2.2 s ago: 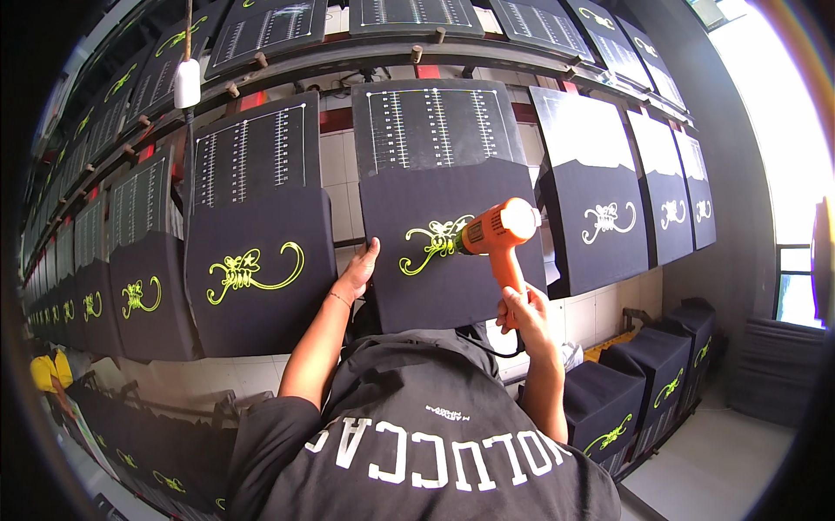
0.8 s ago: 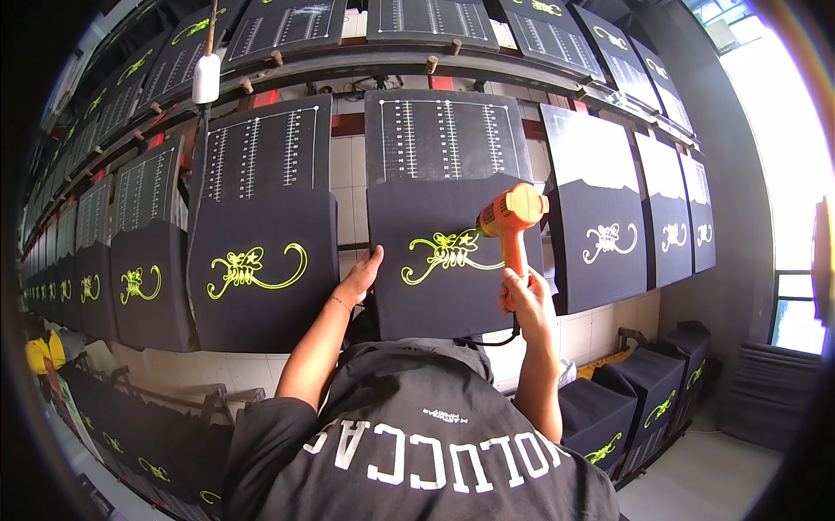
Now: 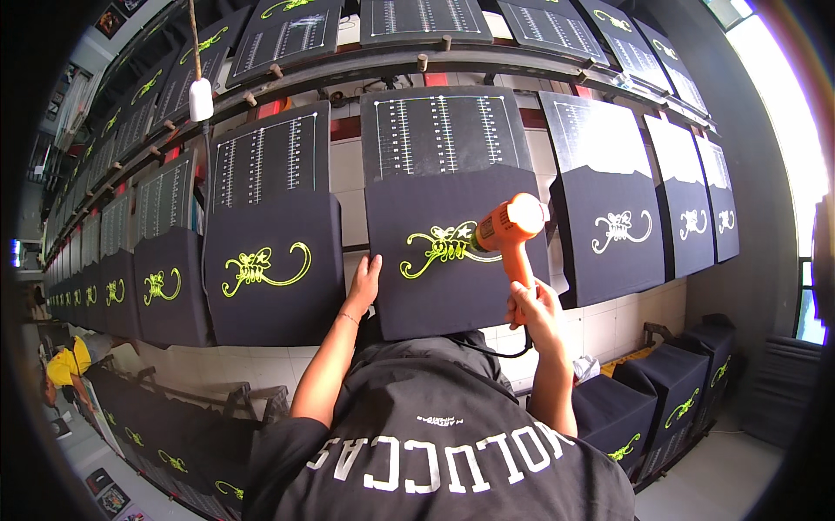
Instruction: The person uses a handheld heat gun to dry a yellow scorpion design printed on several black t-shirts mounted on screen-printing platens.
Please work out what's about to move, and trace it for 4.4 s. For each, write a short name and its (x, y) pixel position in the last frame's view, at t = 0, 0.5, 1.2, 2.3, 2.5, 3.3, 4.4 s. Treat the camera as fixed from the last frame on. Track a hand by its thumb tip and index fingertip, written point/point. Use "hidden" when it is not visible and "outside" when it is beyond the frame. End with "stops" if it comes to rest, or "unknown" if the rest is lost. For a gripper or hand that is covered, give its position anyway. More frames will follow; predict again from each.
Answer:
orange heat gun: (510, 225) (503, 215) (487, 218) (457, 212) (460, 216) (486, 229) (486, 248)
left hand: (379, 256)/(381, 252) (383, 262)/(370, 237) (383, 234)/(375, 209) (379, 260)/(377, 233) (379, 256)/(377, 229) (377, 238)/(375, 213) (376, 251)/(374, 225)
right hand: (512, 282)/(510, 290) (497, 269)/(495, 279) (481, 274)/(481, 284) (453, 271)/(457, 281) (456, 275)/(460, 285) (472, 286)/(472, 291) (480, 305)/(479, 309)

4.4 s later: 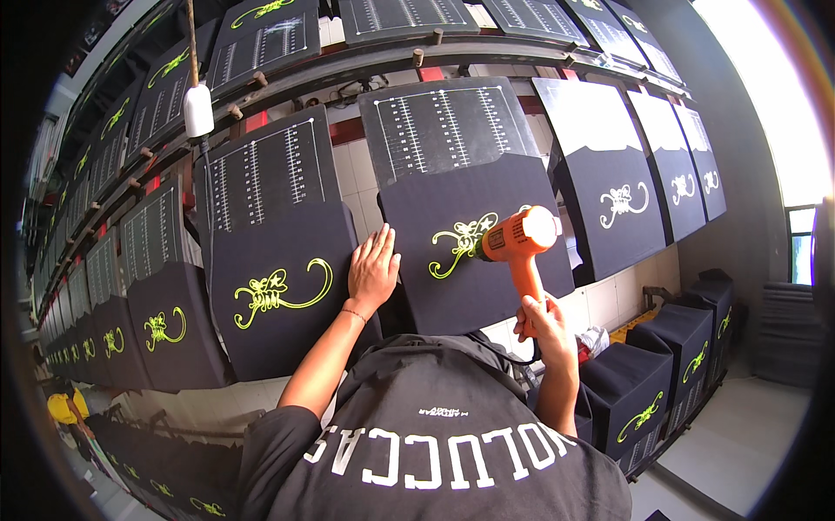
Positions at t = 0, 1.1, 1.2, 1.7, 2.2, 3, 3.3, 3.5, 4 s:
orange heat gun: (519, 238) (505, 223) (497, 224) (504, 232) (502, 240) (492, 226) (485, 223) (479, 223) (462, 220)
left hand: (396, 256)/(391, 230) (397, 257)/(391, 230) (398, 258)/(391, 231) (410, 298)/(399, 263) (415, 315)/(403, 267) stops
right hand: (524, 295)/(519, 299) (506, 282)/(506, 289) (505, 282)/(504, 289) (501, 290)/(501, 297) (494, 299)/(495, 304) (492, 281)/(490, 291) (485, 279)/(485, 289) (481, 277)/(480, 285) (469, 278)/(470, 285)

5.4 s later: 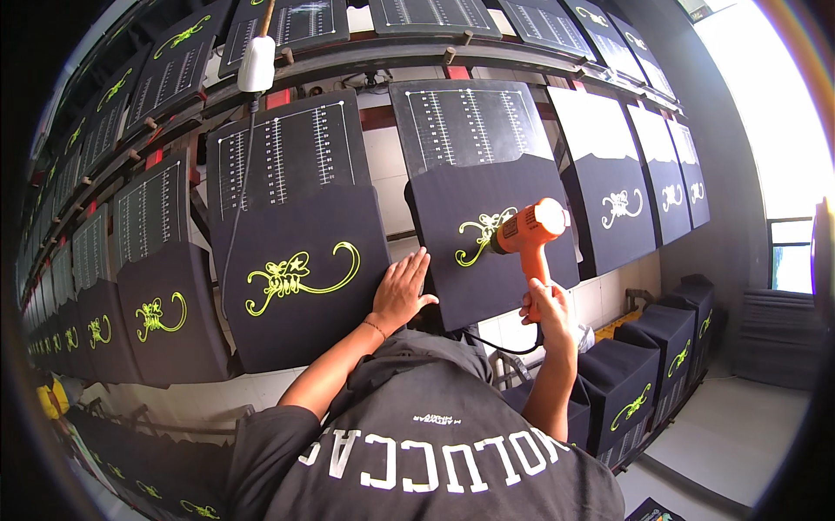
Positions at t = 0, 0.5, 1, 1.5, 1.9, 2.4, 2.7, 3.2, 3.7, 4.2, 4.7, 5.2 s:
orange heat gun: (530, 231) (522, 234) (517, 238) (509, 250) (504, 251) (497, 242) (494, 238) (500, 238) (516, 240) (539, 211) (563, 205) (373, 232)
white power socket with cord: (257, 64) (257, 64) (257, 64) (257, 64) (257, 64) (257, 64) (257, 64) (257, 64) (257, 64) (231, 77) (75, 261) hidden
right hand: (532, 278)/(530, 288) (519, 287)/(516, 295) (519, 290)/(518, 299) (517, 305)/(513, 310) (510, 308)/(507, 312) (500, 302)/(498, 308) (502, 296)/(501, 303) (501, 297)/(500, 302) (523, 294)/(518, 299) (530, 263)/(524, 265) (543, 252)/(536, 251) (384, 291)/(385, 300)

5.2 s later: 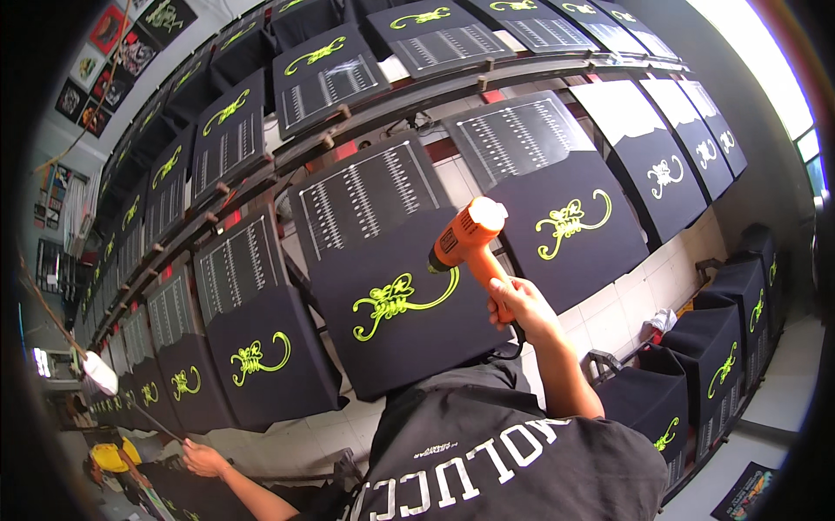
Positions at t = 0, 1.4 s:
orange heat gun: (470, 236) (444, 251)
white power socket with cord: (99, 374) (175, 271)
left hand: (187, 438)/(186, 447) (219, 373)/(215, 374)
right hand: (490, 282)/(490, 293) (453, 305)/(461, 311)

